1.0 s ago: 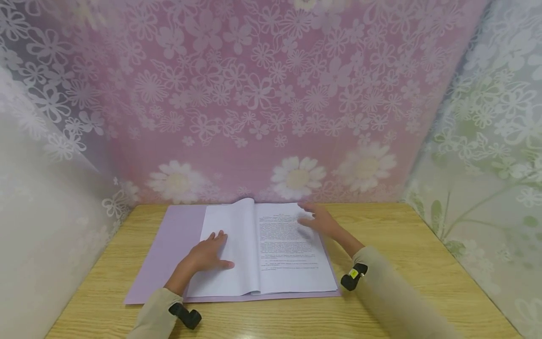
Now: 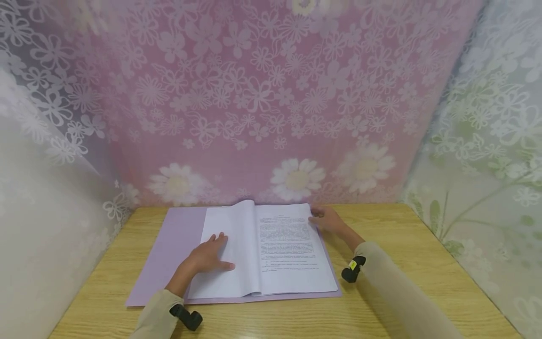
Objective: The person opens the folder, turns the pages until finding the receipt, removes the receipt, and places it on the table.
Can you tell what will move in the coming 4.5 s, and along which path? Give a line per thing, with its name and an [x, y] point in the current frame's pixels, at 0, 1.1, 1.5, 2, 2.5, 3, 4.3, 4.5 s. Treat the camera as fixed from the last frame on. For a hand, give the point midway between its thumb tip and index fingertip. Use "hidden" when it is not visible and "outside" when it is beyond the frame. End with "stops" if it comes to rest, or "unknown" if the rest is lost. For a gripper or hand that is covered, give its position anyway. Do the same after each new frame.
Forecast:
white page with printed text: [290, 247] [290, 245] [283, 244] [282, 241] [272, 244] [264, 245] [235, 243] [232, 244]
right hand: [314, 212] [310, 215] [302, 225] [290, 238] [284, 246] [277, 247] [262, 261] [261, 263]

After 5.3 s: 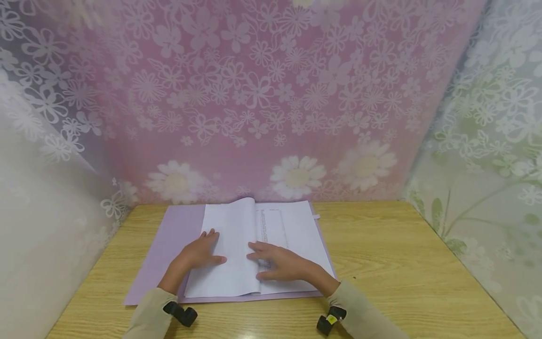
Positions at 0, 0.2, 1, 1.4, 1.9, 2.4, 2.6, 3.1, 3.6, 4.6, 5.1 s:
right hand: [258, 266] [258, 266] [296, 206] [310, 203] [310, 204] [308, 204] [309, 202] [309, 201] [309, 199] [312, 215] [297, 230]

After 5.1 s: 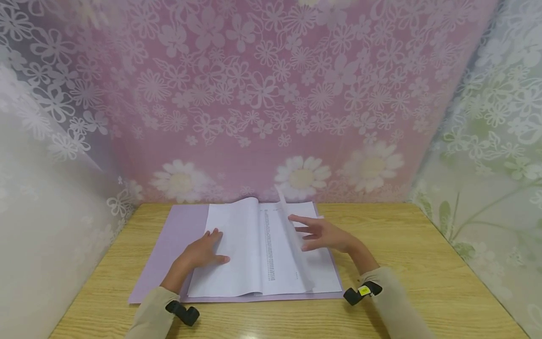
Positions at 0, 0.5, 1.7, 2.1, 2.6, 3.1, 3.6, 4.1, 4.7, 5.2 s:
white page with printed table: [286, 242] [278, 239] [246, 236] [240, 238] [236, 244] stops
white page with printed table: [320, 265] [320, 265] [320, 265] [320, 265] [320, 265] [320, 265] [320, 265] [320, 265] [295, 246] [295, 247]
left hand: [231, 245] [239, 233] [239, 222] [230, 224] [222, 235] [223, 242] stops
right hand: [301, 231] [290, 239] [278, 248] [275, 251] [272, 254] [281, 247] [296, 232] [309, 213] [313, 206] [313, 205]

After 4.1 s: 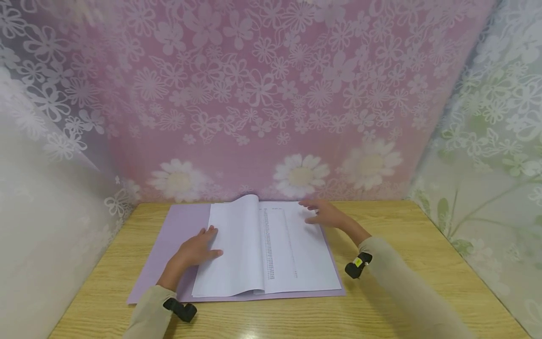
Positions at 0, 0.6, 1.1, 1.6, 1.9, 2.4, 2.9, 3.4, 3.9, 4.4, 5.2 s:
right hand: [308, 211] [312, 204] [312, 203] [313, 203] [313, 204] [313, 204] [314, 204] [315, 204] [317, 202] [319, 201] [312, 211]

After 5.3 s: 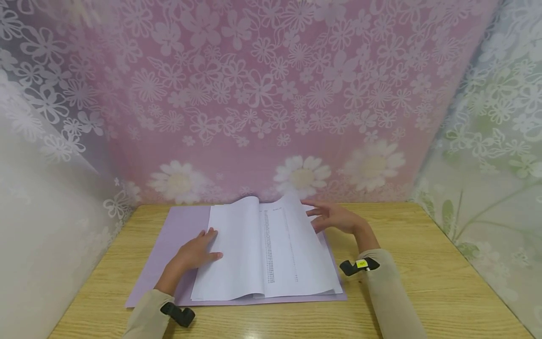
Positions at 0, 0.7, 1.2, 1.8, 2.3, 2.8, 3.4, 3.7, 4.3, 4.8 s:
white page with printed table: [292, 246] [285, 245] [276, 239] [260, 242] [250, 243] [242, 244] [235, 246] stops
right hand: [312, 214] [295, 222] [283, 227] [274, 232] [264, 238] [262, 242] [275, 224] [287, 212] [310, 201] [315, 206]

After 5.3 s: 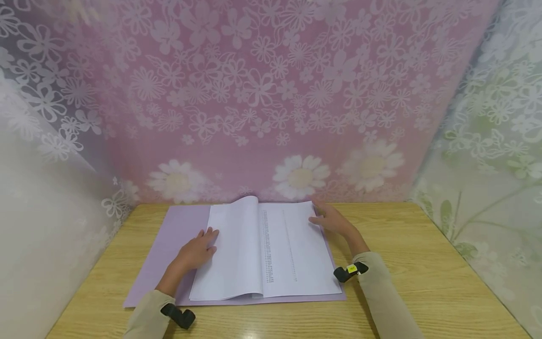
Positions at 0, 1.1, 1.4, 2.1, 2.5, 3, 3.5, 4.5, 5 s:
white page with printed table: [295, 248] [295, 248] [295, 248] [294, 247] [294, 245] [294, 244] [293, 245] [286, 245] [281, 242]
right hand: [316, 207] [315, 211] [315, 211] [315, 205] [317, 205] [316, 208] [311, 214] [295, 222] [288, 226]

